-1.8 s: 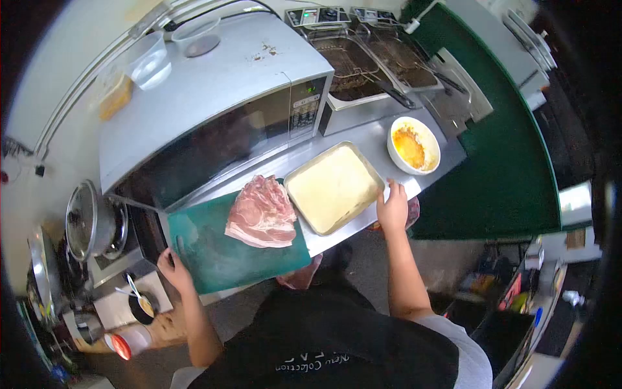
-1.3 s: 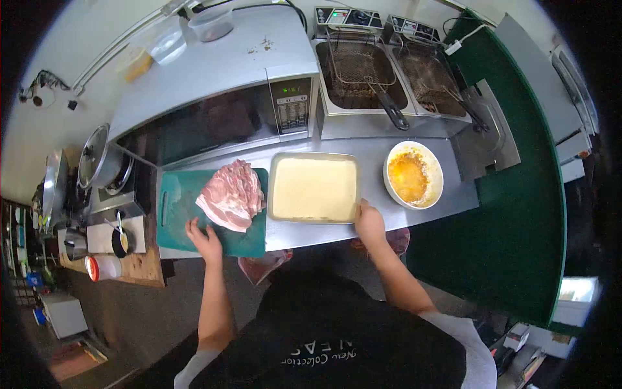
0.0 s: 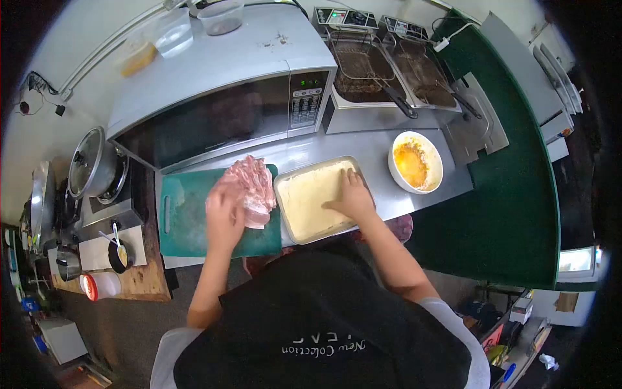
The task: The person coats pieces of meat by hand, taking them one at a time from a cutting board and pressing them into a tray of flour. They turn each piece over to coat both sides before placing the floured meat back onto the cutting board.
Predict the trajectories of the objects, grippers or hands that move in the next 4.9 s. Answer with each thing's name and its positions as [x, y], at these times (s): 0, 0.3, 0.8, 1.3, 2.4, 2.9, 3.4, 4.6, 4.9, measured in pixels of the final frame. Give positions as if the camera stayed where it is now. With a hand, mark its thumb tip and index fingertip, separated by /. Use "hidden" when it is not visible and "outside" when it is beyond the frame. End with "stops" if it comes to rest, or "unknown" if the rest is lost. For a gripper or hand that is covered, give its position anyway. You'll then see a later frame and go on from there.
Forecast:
metal tray of flour: [321, 199] [323, 199] [323, 194] [323, 192] [323, 192] [331, 190] stops
pork slice: [247, 191] [247, 191] [247, 191] [247, 191] [247, 191] [244, 194] [244, 194] [269, 185] [330, 172]
left hand: [239, 204]/[238, 189] [286, 231]/[290, 224] [295, 236]/[294, 230] [275, 217]/[273, 212] [237, 190]/[223, 175] [194, 198]/[180, 195] [197, 228]/[179, 223] [268, 169]/[256, 163] [322, 154]/[313, 152]
right hand: [332, 198]/[344, 170] [324, 205]/[325, 185] [317, 206]/[306, 196] [311, 211]/[297, 195] [346, 202]/[340, 191] [361, 203]/[356, 193] [361, 204]/[357, 195] [362, 204]/[362, 199] [362, 204]/[362, 198]

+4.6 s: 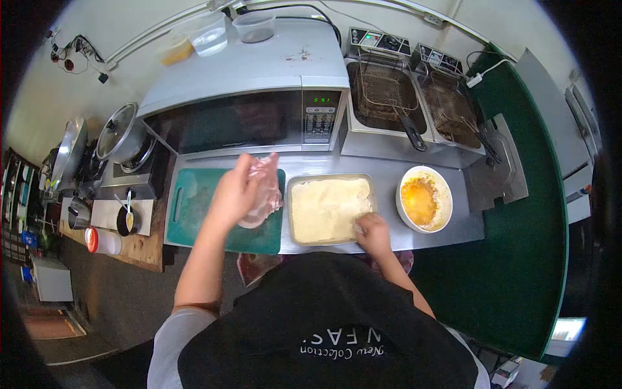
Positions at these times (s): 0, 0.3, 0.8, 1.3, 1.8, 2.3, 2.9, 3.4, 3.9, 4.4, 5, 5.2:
pork slice: [260, 190] [327, 190] [327, 203] [320, 202] stops
left hand: [261, 174]/[253, 167] [321, 172]/[314, 168] [305, 215]/[308, 205] [300, 218]/[302, 208] [302, 219]/[302, 210] [301, 218]/[300, 212] [298, 219]/[300, 209] stops
right hand: [358, 229]/[358, 224] [357, 230]/[358, 223] [339, 231]/[356, 208] [328, 237]/[330, 219] [321, 204]/[319, 191] [343, 200]/[330, 189] [349, 200]/[347, 193] [324, 228]/[315, 216] [343, 232]/[337, 221] [347, 230]/[350, 218] [320, 219]/[317, 204] [332, 228]/[343, 220]

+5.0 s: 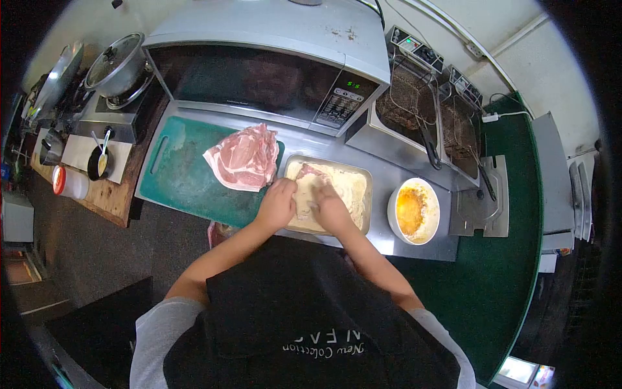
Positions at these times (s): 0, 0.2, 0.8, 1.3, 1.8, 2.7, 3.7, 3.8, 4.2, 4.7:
right hand: [314, 205]/[313, 188] [325, 218]/[336, 212] [307, 206]/[310, 198] [328, 226]/[318, 218] [312, 222]/[307, 221] [321, 194]/[328, 187] [312, 211]/[312, 201] [312, 215]/[310, 201] [352, 203]/[350, 197] [317, 224]/[311, 215]

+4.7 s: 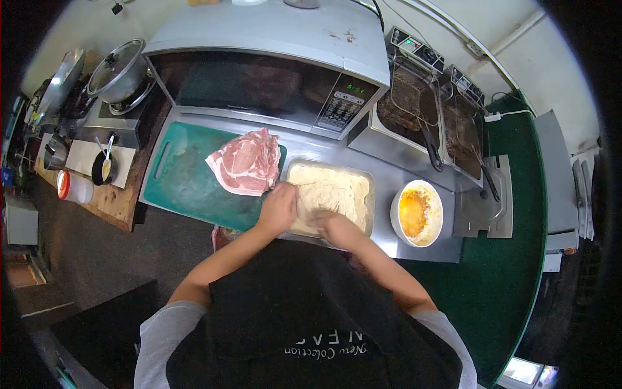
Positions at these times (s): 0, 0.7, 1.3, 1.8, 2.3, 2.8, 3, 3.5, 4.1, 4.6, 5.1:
pork slice: [325, 196] [325, 196] [326, 199] [322, 195] [337, 193] [347, 188] [308, 155] [171, 173] [187, 173] stops
left hand: [291, 200]/[293, 195] [292, 200]/[295, 194] [300, 195]/[302, 190] [295, 202]/[298, 194] [262, 207]/[266, 200] [166, 193]/[165, 186] [160, 191]/[158, 183] [138, 192]/[143, 185] [156, 187]/[154, 183] [193, 176]/[195, 166] [219, 177]/[219, 166]
right hand: [320, 227]/[314, 219] [345, 216]/[342, 211] [332, 199]/[342, 194] [328, 190]/[336, 184] [353, 189]/[356, 181] [360, 176]/[357, 167] [322, 142]/[318, 130] [157, 163]/[157, 157] [189, 154]/[190, 144] [304, 152]/[305, 146] [257, 164]/[265, 150]

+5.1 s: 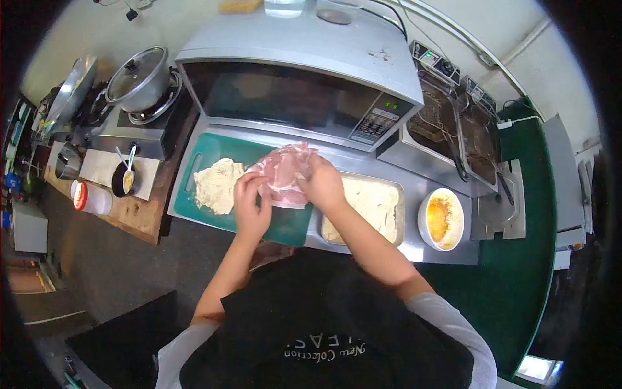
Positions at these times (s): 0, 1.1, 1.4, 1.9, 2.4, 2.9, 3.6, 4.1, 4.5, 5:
pork slice: [283, 171] [360, 206] [365, 208] [365, 210] [370, 209] [370, 209] [365, 210] [365, 209] stops
left hand: [266, 191]/[266, 180] [321, 223]/[320, 213] [329, 230]/[325, 213] stops
right hand: [300, 177]/[308, 164] [378, 202]/[374, 191] [372, 216]/[372, 199] [361, 230]/[357, 212] [331, 216]/[334, 190] [343, 213]/[337, 203] [379, 228]/[377, 214] [374, 232]/[364, 217] [377, 226]/[382, 215] [362, 241]/[372, 228]

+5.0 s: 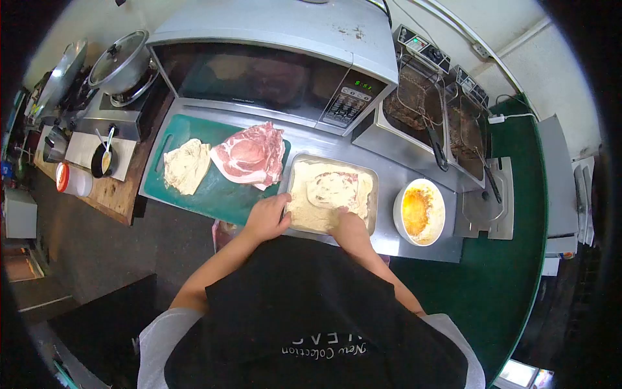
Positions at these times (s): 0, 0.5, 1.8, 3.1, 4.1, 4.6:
right hand: [329, 228]/[341, 216] [343, 199]/[344, 186] [342, 230]/[329, 227] [325, 214]/[324, 200] [351, 182]/[357, 183] [310, 218]/[312, 207]

